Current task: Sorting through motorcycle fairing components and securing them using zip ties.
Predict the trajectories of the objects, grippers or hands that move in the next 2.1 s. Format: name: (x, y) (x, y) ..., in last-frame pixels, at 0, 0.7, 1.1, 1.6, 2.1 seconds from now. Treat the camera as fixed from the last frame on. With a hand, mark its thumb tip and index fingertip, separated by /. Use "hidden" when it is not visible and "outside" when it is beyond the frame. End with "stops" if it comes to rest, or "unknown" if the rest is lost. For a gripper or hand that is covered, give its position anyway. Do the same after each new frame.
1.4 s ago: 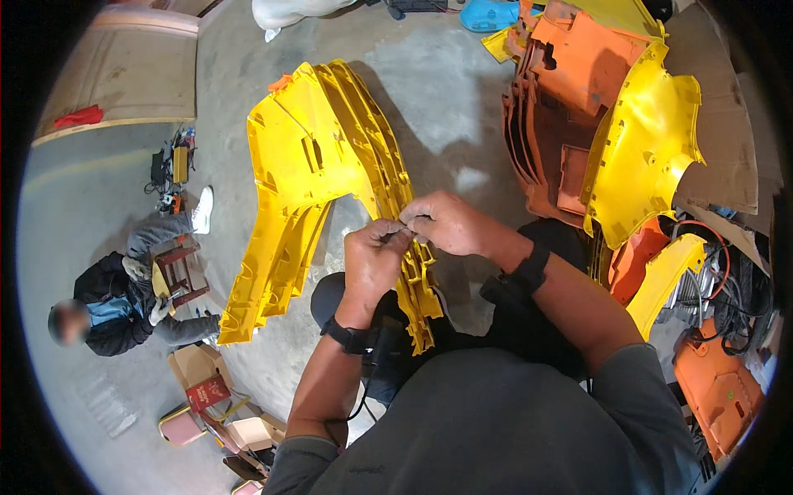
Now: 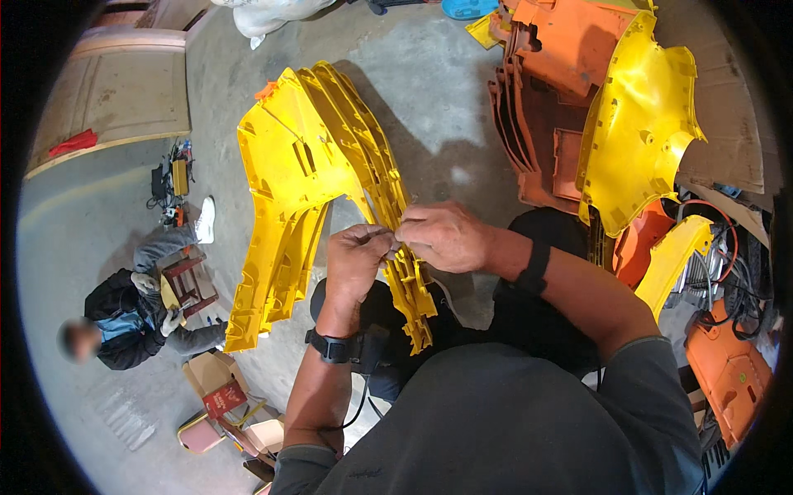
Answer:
small black zip tie: (393, 234) (398, 234) (393, 227) (399, 208) (400, 209)
right hand: (413, 246)/(412, 241) (410, 239)/(402, 231) (403, 232)/(402, 230) (394, 227)/(390, 224) (401, 225)/(400, 226)

